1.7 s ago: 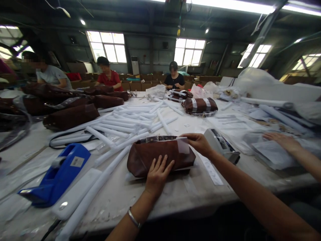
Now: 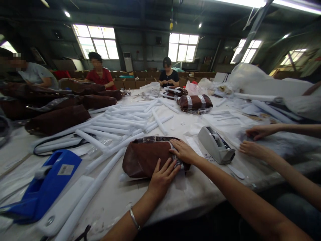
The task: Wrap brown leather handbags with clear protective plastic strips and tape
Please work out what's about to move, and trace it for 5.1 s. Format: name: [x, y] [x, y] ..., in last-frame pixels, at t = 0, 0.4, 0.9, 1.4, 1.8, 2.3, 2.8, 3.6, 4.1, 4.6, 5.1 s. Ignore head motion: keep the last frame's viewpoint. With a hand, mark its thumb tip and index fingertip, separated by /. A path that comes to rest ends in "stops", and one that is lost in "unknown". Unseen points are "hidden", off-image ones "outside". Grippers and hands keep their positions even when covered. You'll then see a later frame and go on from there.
clear plastic strip: [176, 159] [177, 163] [176, 153] [176, 152] [177, 152] [177, 151] [178, 154] stops
right hand: [170, 148]/[169, 139] [167, 150]/[162, 144] [184, 177]/[179, 168] [187, 172]/[179, 170] [187, 174]/[183, 174] [187, 174]/[183, 172] [201, 208]/[193, 189] [195, 200]/[186, 199] [196, 190]/[188, 189] [195, 187]/[188, 186] [190, 176]/[183, 171]

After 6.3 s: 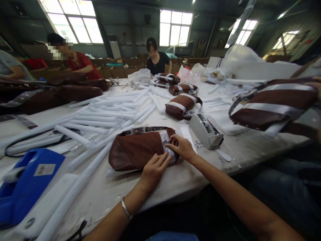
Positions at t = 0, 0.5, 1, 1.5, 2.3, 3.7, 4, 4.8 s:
clear plastic strip: [167, 144] [168, 145] [169, 145] [169, 145] [162, 143] hidden hidden [153, 146]
piece of clear tape: hidden hidden hidden [220, 144] [167, 152] hidden hidden hidden
left hand: [162, 163]/[171, 156] [163, 163]/[170, 155] [162, 164]/[170, 155] [162, 163]/[171, 155] [163, 164]/[170, 155] [166, 160]/[170, 157] [160, 165]/[164, 159] [125, 171]/[137, 161]
right hand: [166, 145]/[170, 142] [217, 131]/[217, 132] [223, 126]/[223, 126] [223, 145]/[222, 147] [169, 154]/[170, 154] [151, 138]/[149, 134] [152, 138]/[149, 133] [155, 166]/[153, 172]

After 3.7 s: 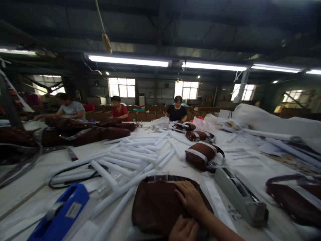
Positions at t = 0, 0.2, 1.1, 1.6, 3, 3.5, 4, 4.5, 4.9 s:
brown leather handbag: [168, 203] [168, 201] [170, 207] [166, 199] [162, 185] [158, 175] [168, 171] [187, 200] [189, 212]
clear plastic strip: hidden hidden hidden hidden [212, 238] [191, 239] [187, 232] outside outside
left hand: [195, 227]/[200, 223] [190, 232]/[193, 224] [148, 233]/[163, 219] [150, 234]/[160, 214] [147, 209]/[153, 190] [142, 202]/[141, 184] [151, 199]/[150, 185] [169, 231]/[182, 219] outside/[191, 234]
right hand: [176, 189]/[173, 183] [177, 189]/[173, 182] [185, 233]/outside [176, 212]/[171, 212] [208, 239]/[201, 226] [177, 234]/[173, 207] [171, 192]/[168, 185] [228, 190]/[226, 187] [185, 186]/[182, 187]

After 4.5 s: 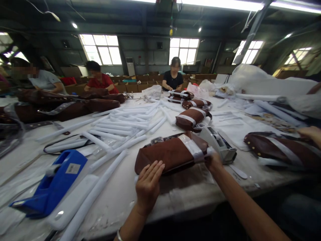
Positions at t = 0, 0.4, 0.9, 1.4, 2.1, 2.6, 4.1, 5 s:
brown leather handbag: [172, 154] [173, 161] [170, 159] [170, 159] [172, 159] [170, 159] [172, 159] [173, 158]
clear plastic strip: [176, 187] [176, 187] [176, 187] [176, 187] [176, 192] [173, 192] [150, 153] [159, 154]
left hand: [154, 175]/[165, 166] [163, 180]/[172, 175] [163, 175]/[171, 170] [166, 174]/[172, 170] [166, 176]/[172, 170] [165, 176]/[172, 171] [165, 177]/[172, 172] [167, 180]/[172, 173]
right hand: [208, 144]/[207, 142] [171, 145]/[169, 146] [168, 143]/[166, 145] [164, 144]/[162, 139] [161, 142]/[163, 139] [164, 142]/[164, 142] [165, 146]/[157, 139] [172, 183]/[165, 174]

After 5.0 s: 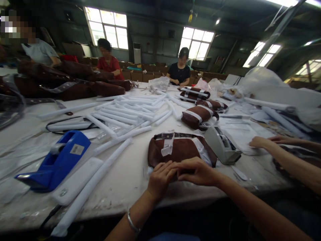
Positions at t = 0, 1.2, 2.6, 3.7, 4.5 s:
brown leather handbag: [181, 151] [181, 152] [176, 156] [183, 153] [184, 155]
clear plastic strip: [168, 146] [188, 140] [166, 129] [174, 160] [172, 160]
left hand: [173, 171]/[178, 166] [170, 170]/[179, 165] [173, 172]/[179, 168] [168, 172]/[177, 165] [164, 172]/[172, 167]
right hand: [180, 176]/[173, 166] [181, 189]/[177, 185] [163, 139]/[165, 136] [187, 204]/[183, 187] [177, 222]/[174, 212]

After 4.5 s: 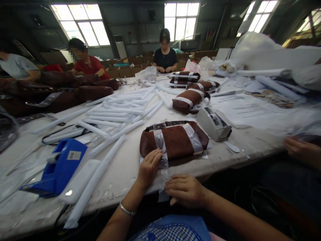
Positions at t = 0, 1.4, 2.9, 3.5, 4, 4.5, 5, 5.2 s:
right hand: [170, 199]/[166, 192] [169, 172]/[162, 173] [169, 186]/[164, 184] [168, 185]/[164, 183] [166, 161]/[160, 159] [163, 154]/[159, 153] [157, 147]/[161, 146] [164, 140]/[165, 140]

